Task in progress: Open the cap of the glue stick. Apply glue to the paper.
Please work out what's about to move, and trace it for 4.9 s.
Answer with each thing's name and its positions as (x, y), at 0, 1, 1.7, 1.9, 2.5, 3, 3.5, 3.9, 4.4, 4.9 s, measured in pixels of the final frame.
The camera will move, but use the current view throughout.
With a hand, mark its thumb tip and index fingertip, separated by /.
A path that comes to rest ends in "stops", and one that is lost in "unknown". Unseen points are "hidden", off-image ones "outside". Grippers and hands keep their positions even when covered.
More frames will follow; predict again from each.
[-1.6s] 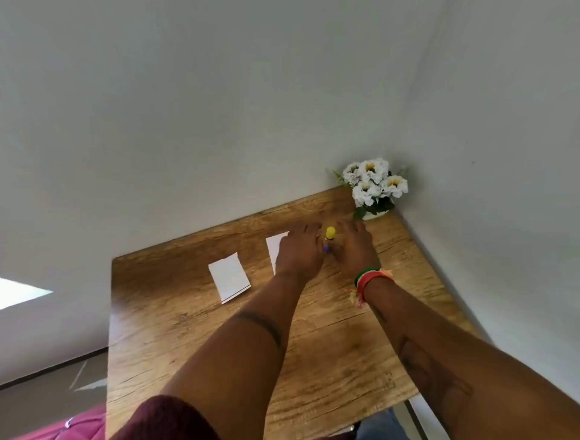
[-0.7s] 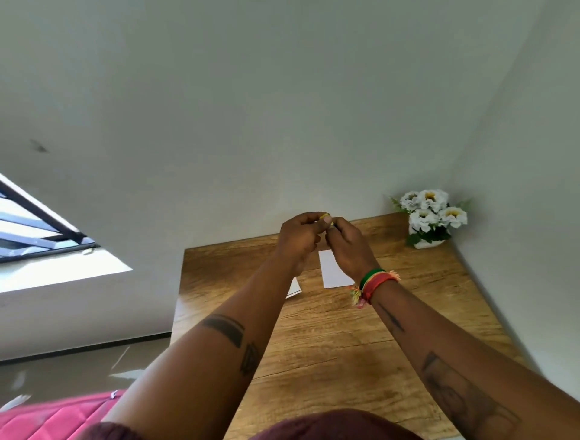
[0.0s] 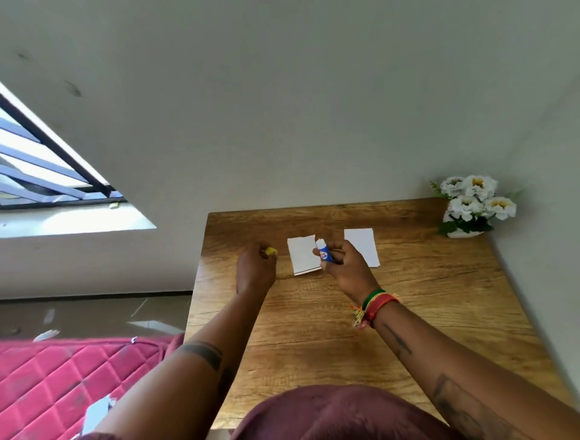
blue glue stick: (324, 252) (307, 232) (326, 221) (322, 219) (323, 221) (324, 221) (323, 223) (321, 223) (329, 226) (319, 228)
yellow glue stick cap: (270, 251) (260, 267) stops
left hand: (274, 252)/(270, 248) (314, 233)/(307, 232) (332, 224)/(325, 223) (327, 222)/(323, 220) (327, 222)/(321, 216) (326, 221)/(321, 214) (326, 223)/(323, 219) (324, 224)/(321, 219) (302, 242)/(301, 233) (303, 263)/(301, 242)
right hand: (324, 264)/(324, 246) (307, 244)/(309, 232) (324, 237)/(327, 234) (324, 239)/(320, 233) (316, 243)/(323, 230) (315, 242)/(322, 231) (315, 242)/(321, 232) (316, 237)/(315, 226) (335, 235)/(332, 228) (317, 232)/(318, 229)

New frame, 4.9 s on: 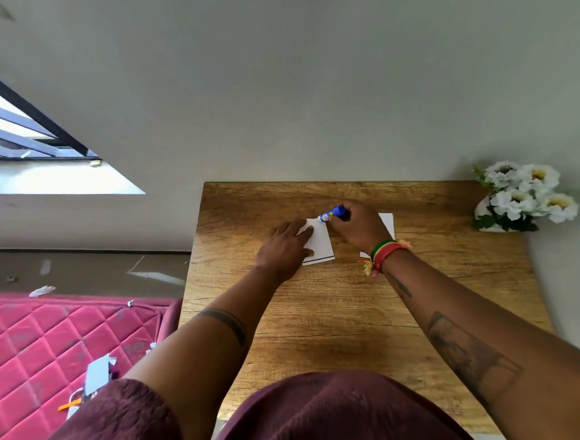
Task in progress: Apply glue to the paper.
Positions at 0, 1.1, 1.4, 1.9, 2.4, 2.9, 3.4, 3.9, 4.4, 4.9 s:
blue glue stick: (333, 213) (338, 249) (349, 235) (347, 234) (346, 230) (348, 229) (338, 231) (348, 247) (356, 232) (342, 222)
white paper with black line: (317, 241) (316, 239) (319, 249) (322, 251) (326, 254) (326, 245) (329, 246) (328, 243) (330, 252) (332, 251)
left hand: (311, 250)/(310, 225) (311, 252)/(307, 226) (319, 251)/(298, 236) (315, 258)/(313, 246) (320, 253)/(319, 234) (319, 257)/(319, 246) (322, 254)/(319, 246) (318, 254)/(320, 243) (329, 255)/(320, 243) (322, 253)/(323, 240)
right hand: (330, 217)/(332, 215) (333, 255)/(339, 251) (348, 239)/(346, 233) (347, 237)/(348, 232) (346, 235)/(346, 229) (348, 234)/(347, 226) (337, 233)/(338, 229) (342, 254)/(346, 248) (350, 237)/(354, 233) (341, 226)/(343, 223)

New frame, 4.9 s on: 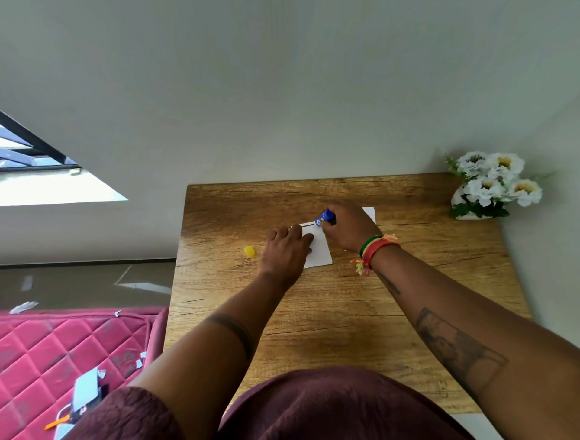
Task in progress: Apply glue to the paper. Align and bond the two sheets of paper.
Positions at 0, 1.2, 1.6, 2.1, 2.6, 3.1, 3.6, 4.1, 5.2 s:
blue glue stick: (324, 217) (345, 231) (335, 243) (337, 245) (336, 233) (334, 241) (299, 247) (289, 241) (241, 230)
yellow glue stick cap: (250, 251) (250, 251) (250, 251) (250, 251) (250, 251) (250, 251) (250, 251) (248, 250) (225, 244)
white paper with black line: (317, 246) (320, 248) (318, 250) (315, 249) (316, 253) (313, 266) (302, 260) stops
left hand: (307, 249)/(307, 236) (304, 248)/(305, 233) (309, 244)/(301, 234) (308, 243)/(302, 233) (299, 249)/(301, 243) (295, 244)/(297, 239) (251, 252)/(241, 242) (257, 255)/(245, 240) (231, 247)/(220, 235)
right hand: (324, 221)/(326, 218) (336, 237)/(345, 234) (331, 245)/(333, 242) (329, 253)/(332, 247) (341, 241)/(338, 230) (337, 250)/(332, 236) (303, 258)/(296, 241) (293, 251)/(287, 237) (250, 239)/(245, 217)

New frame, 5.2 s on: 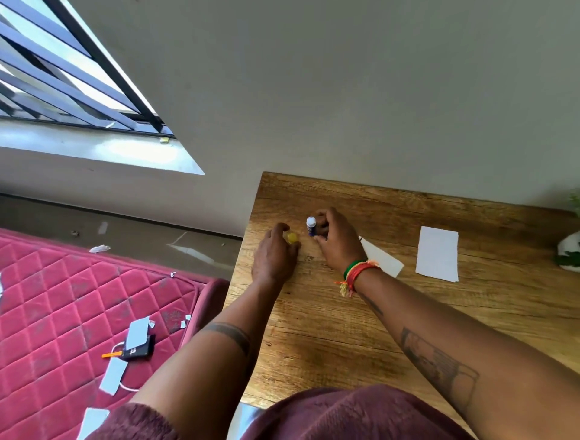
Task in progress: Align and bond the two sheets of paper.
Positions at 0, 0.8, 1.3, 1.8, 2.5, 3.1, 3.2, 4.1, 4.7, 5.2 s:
plain white paper: (438, 254) (438, 254) (438, 254) (443, 252) (433, 240) (384, 263) (381, 264) (377, 266) (378, 266) (384, 271)
left hand: (297, 242)/(288, 228) (382, 265)/(369, 254) (411, 254)/(412, 245) (407, 251)/(411, 242) (403, 227)/(402, 226) (354, 241)/(355, 242) (351, 243)/(352, 242) (348, 247)/(348, 242) (350, 251)/(349, 245) (374, 285)/(375, 253)
right hand: (317, 238)/(317, 215) (419, 265)/(420, 256) (429, 256)/(468, 269) (425, 262)/(466, 262) (438, 246)/(432, 249) (402, 256)/(401, 254) (398, 257)/(398, 256) (397, 259)/(394, 257) (395, 259)/(397, 255) (380, 283)/(381, 255)

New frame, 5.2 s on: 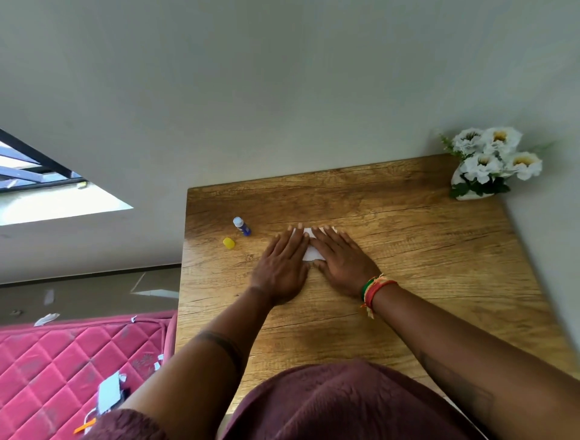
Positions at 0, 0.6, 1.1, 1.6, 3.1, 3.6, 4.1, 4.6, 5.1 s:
left hand: (310, 262)/(305, 233) (320, 270)/(305, 233) (321, 276)/(306, 232) (321, 279)/(305, 232) (310, 279)/(290, 230) (327, 284)/(291, 228) (302, 249)/(293, 227) stops
right hand: (316, 259)/(312, 233) (320, 261)/(327, 226) (305, 261)/(319, 226) (306, 260)/(333, 225) (303, 261)/(305, 228) (320, 255)/(334, 224) (323, 252)/(332, 227) (340, 249)/(333, 224) (334, 258)/(338, 225)

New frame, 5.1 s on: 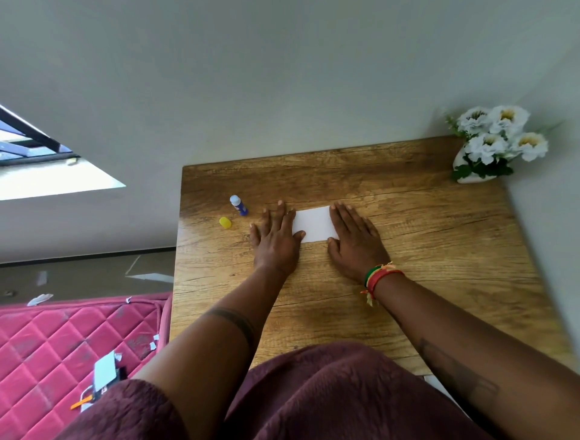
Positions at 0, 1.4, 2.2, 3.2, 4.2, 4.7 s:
plain white paper: (314, 224) (319, 229) (317, 216) (327, 214) (334, 232) (328, 223)
left hand: (300, 230)/(290, 208) (308, 229)/(297, 202) (299, 206)/(285, 204) (313, 213)/(314, 213) (318, 221)/(315, 223) (315, 204)/(312, 208)
right hand: (332, 238)/(337, 205) (331, 219)/(333, 223) (327, 224)/(330, 225) (330, 200)/(336, 201) (328, 205)/(329, 206) (328, 203)/(329, 205)

